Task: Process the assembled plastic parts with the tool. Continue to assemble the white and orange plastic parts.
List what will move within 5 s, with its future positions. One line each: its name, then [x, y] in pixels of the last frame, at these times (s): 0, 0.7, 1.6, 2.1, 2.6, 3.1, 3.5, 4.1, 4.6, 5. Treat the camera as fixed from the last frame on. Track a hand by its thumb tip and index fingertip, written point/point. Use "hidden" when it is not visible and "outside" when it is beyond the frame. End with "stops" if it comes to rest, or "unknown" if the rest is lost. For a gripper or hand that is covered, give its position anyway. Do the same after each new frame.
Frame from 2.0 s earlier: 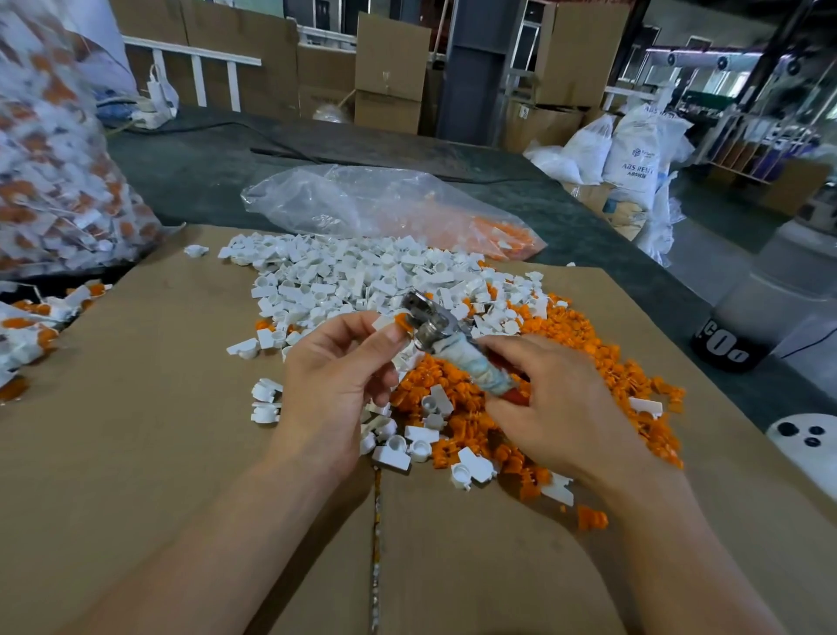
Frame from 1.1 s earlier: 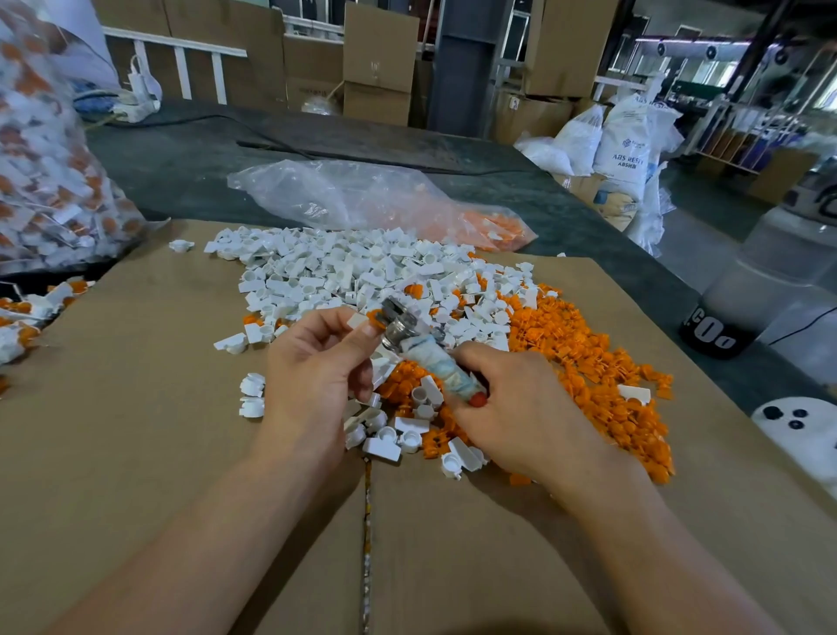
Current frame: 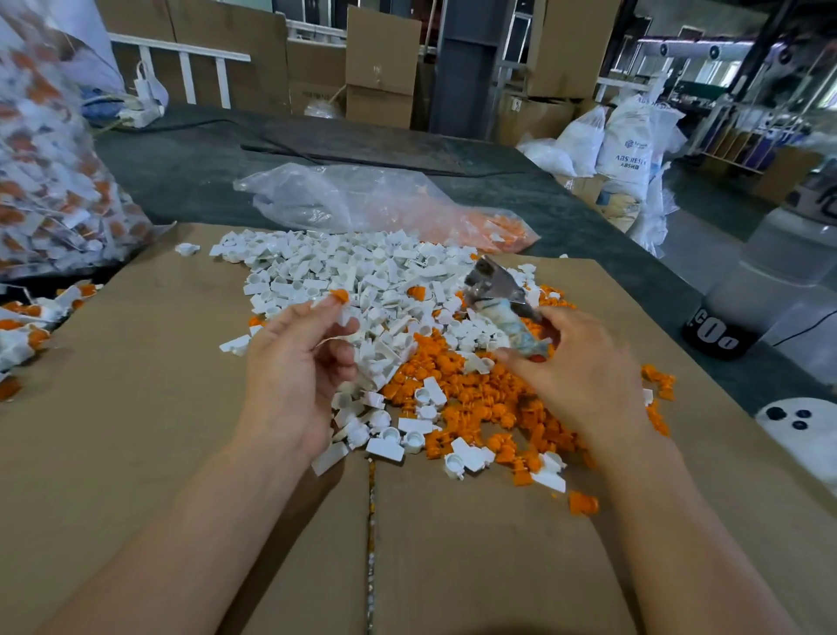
pliers with taped red and black handles: [510, 323] [524, 349] [541, 360] stops
assembled white and orange plastic part: [335, 300] [99, 322] hidden hidden hidden hidden hidden hidden hidden hidden
white plastic part: hidden hidden hidden [391, 366] [382, 362] [394, 352] [422, 359] [405, 356] [404, 357] [415, 369]
orange plastic part: hidden hidden hidden hidden hidden hidden [446, 344] [427, 354] [419, 359] [427, 370]
left hand: [342, 304]/[339, 304] [198, 298]/[209, 301] [381, 366]/[384, 361] [378, 362]/[388, 355] [380, 353]/[393, 348] [407, 349]/[411, 344] [438, 366]/[430, 337] [412, 371]/[411, 346] [413, 369]/[414, 346] [425, 369]/[434, 356]
right hand: [491, 342]/[523, 307] [501, 368]/[545, 331] [455, 356]/[458, 342] [435, 376]/[429, 369] [437, 373]/[432, 375] [433, 378]/[435, 378] [442, 344]/[440, 340] [424, 353]/[422, 352] [416, 367]/[425, 373] [416, 373]/[430, 391]

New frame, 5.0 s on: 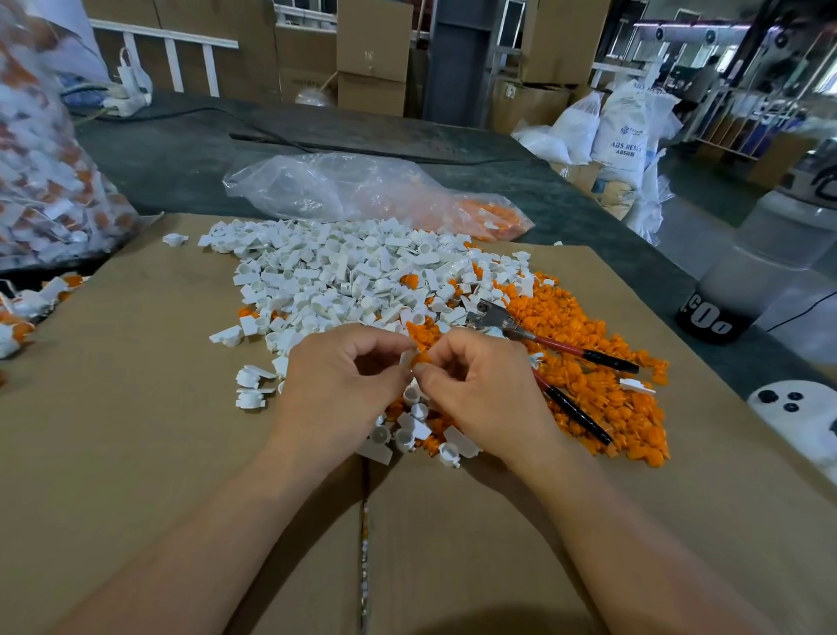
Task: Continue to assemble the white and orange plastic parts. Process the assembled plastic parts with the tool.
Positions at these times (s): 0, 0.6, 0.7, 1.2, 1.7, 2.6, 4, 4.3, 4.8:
pliers with taped red and black handles: [531, 346] [531, 346] [531, 346] [531, 346] [531, 346] [531, 346] [518, 305] [496, 307] [438, 346]
white plastic part: [407, 356] [395, 346] [395, 344] [389, 341] [389, 353] [388, 352] [373, 332] [366, 322] [351, 311]
orange plastic part: [420, 357] [409, 353] [412, 351] [406, 350] [406, 361] [407, 360] [392, 332] [384, 318] [373, 309]
left hand: [417, 356]/[425, 342] [400, 361]/[412, 341] [407, 360]/[410, 341] [403, 365]/[397, 347] [405, 372]/[398, 362] [412, 380]/[409, 366] [391, 349]/[384, 332] [389, 330]/[378, 324] [382, 315]/[370, 309]
right hand: [409, 361]/[423, 379] [407, 361]/[405, 325] [407, 363]/[408, 325] [406, 372]/[401, 316] [398, 376]/[397, 327] [398, 380]/[391, 334] [529, 331]/[532, 282] [512, 336]/[486, 284] [452, 367]/[435, 316]

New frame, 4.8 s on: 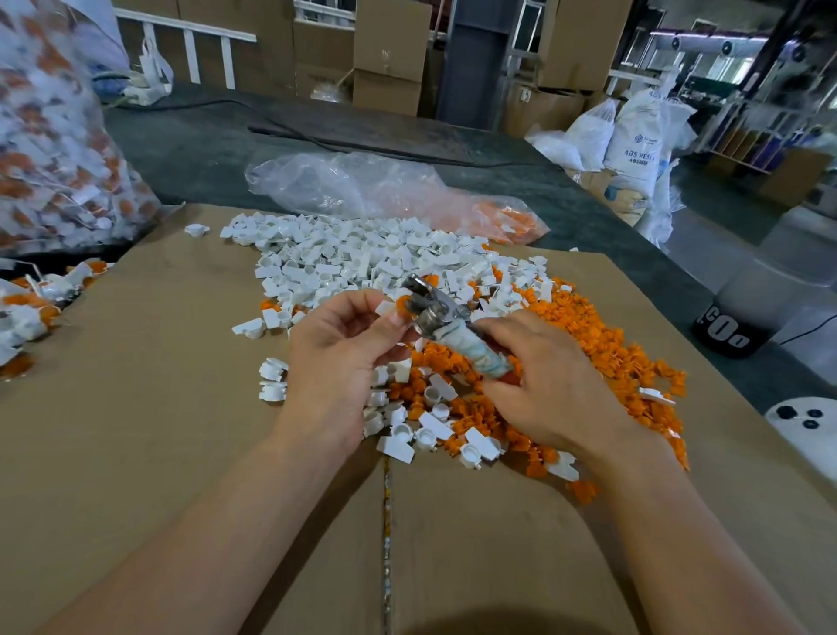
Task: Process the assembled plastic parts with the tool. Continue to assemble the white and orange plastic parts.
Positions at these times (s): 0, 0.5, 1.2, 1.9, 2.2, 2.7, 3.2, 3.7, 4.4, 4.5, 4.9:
pliers with taped red and black handles: [471, 347] [461, 354] [467, 339] [520, 343] [520, 348] [520, 341] [595, 367] stops
white plastic part: [387, 309] [380, 316] [350, 294] [157, 363] stops
orange plastic part: [403, 308] [394, 313] [358, 283] hidden hidden hidden hidden hidden hidden hidden hidden
white plastic part: hidden hidden hidden hidden hidden hidden [391, 358] [402, 359] [434, 343] [436, 346] [436, 363]
orange plastic part: hidden hidden hidden hidden hidden hidden hidden [476, 329] [444, 339] [445, 341] [451, 357]
left hand: [410, 314]/[400, 308] [393, 320]/[391, 314] [365, 287]/[368, 299] [330, 283]/[331, 285] [392, 352]/[400, 340] [391, 355]/[390, 347] [380, 351]/[401, 338] [405, 350]/[419, 343] [422, 352]/[440, 333] [438, 360]/[446, 335] [433, 360]/[445, 358]
right hand: [475, 368]/[458, 318] [475, 375]/[464, 368] [470, 361]/[464, 329] [494, 361]/[534, 316] [493, 364]/[534, 319] [489, 336]/[517, 305] [443, 355]/[444, 335] [469, 325]/[463, 312] [447, 342]/[436, 333] [449, 340]/[435, 332] [440, 357]/[457, 331]

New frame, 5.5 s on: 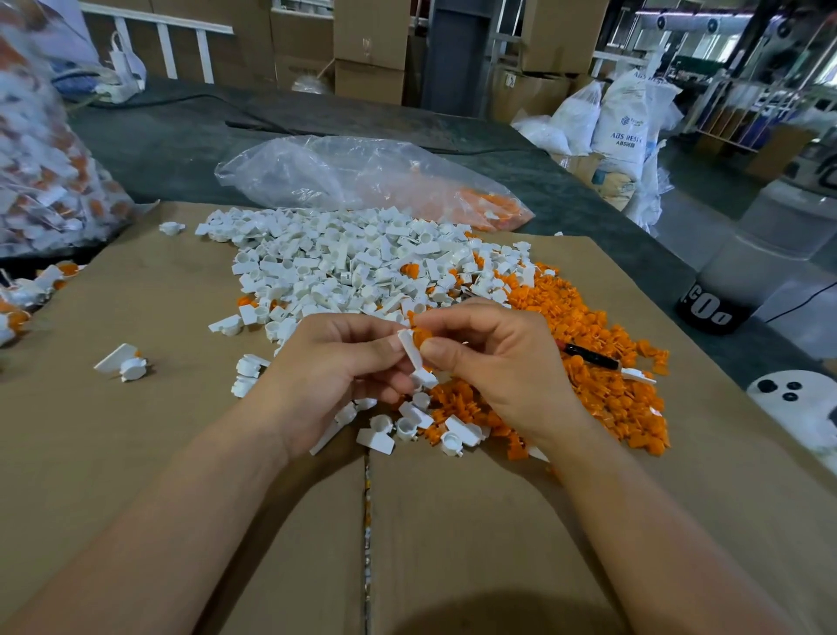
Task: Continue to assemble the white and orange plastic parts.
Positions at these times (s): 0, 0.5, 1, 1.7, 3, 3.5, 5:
white plastic part: [411, 348] [410, 347] [402, 332] stops
orange plastic part: [421, 336] [422, 335] [419, 339] [437, 314] [418, 348] stops
left hand: [408, 348]/[418, 355] [407, 344]/[411, 336] [415, 340]/[415, 341] [394, 338]/[392, 329] [413, 351]/[408, 349] [410, 349]/[406, 345] [418, 358]/[409, 348]
right hand: [414, 348]/[410, 307] [416, 351]/[412, 305] [406, 349]/[408, 311] [439, 322]/[432, 302] [401, 365]/[403, 337] [404, 362]/[402, 318] [408, 359]/[405, 315]

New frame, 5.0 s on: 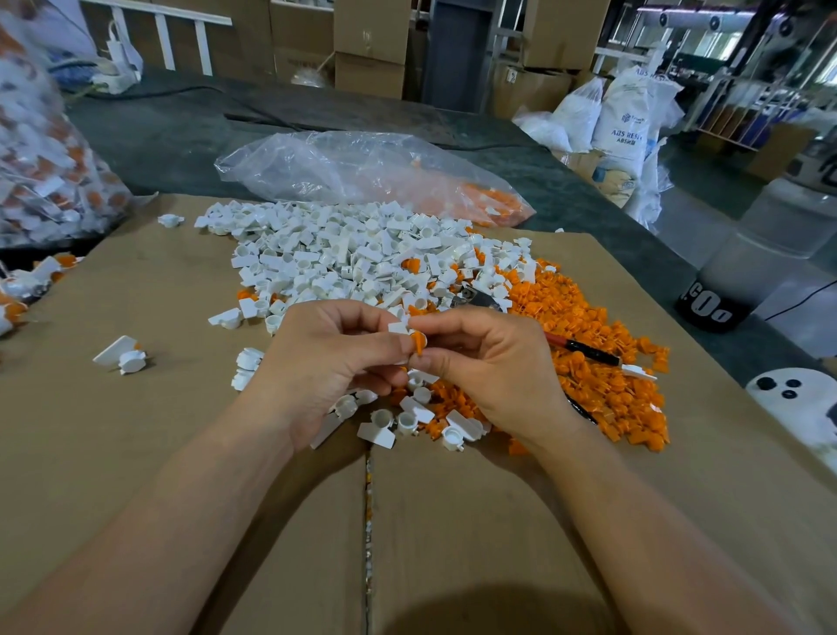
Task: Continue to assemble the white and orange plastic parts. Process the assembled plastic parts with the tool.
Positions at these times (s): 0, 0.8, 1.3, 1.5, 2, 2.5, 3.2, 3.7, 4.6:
pliers with taped red and black handles: [552, 339] [497, 338] [506, 280] [489, 273] [433, 313] [427, 325] [413, 328] [490, 299] [497, 321]
white plastic part: [400, 329] [388, 317] [379, 313] [359, 291] [344, 282] [344, 289] [334, 291] [215, 264] [51, 292]
orange plastic part: [418, 342] [408, 327] [398, 314] [380, 292] [366, 281] [363, 289] [355, 291] [199, 262] hidden
left hand: [420, 352]/[411, 342] [407, 340]/[397, 329] [396, 322]/[386, 320] [378, 298]/[369, 298] [363, 287]/[362, 289] [362, 295]/[357, 295] [353, 296]/[347, 299] [216, 260]/[238, 276] [296, 331]/[311, 306]
right hand: [409, 353]/[407, 309] [499, 384]/[526, 313] [529, 325]/[521, 267] [495, 305]/[492, 268] [438, 341]/[443, 291] [430, 356]/[437, 348] [417, 359]/[433, 352] [484, 325]/[519, 278] [484, 347]/[528, 300]

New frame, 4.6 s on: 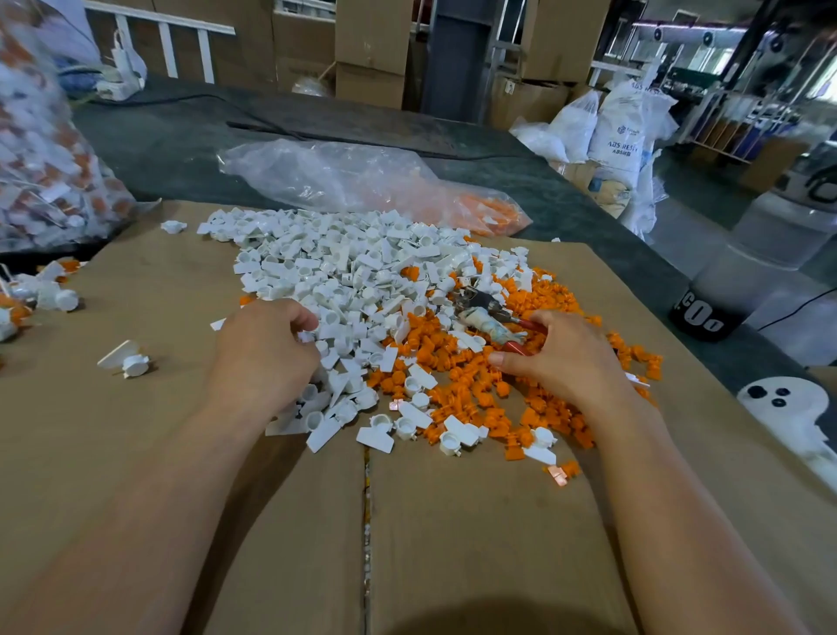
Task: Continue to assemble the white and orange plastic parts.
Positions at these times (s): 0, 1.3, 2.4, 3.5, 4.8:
pliers with taped red and black handles: [494, 329] [541, 336] stops
left hand: [297, 337]/[312, 313] [419, 358]/[416, 333] [412, 368]/[422, 325] [411, 343]/[422, 310] [407, 361]/[405, 345]
right hand: [482, 354]/[524, 309] [418, 345]/[423, 338] [419, 332]/[413, 320] [421, 343]/[414, 319] [399, 357]/[396, 327]

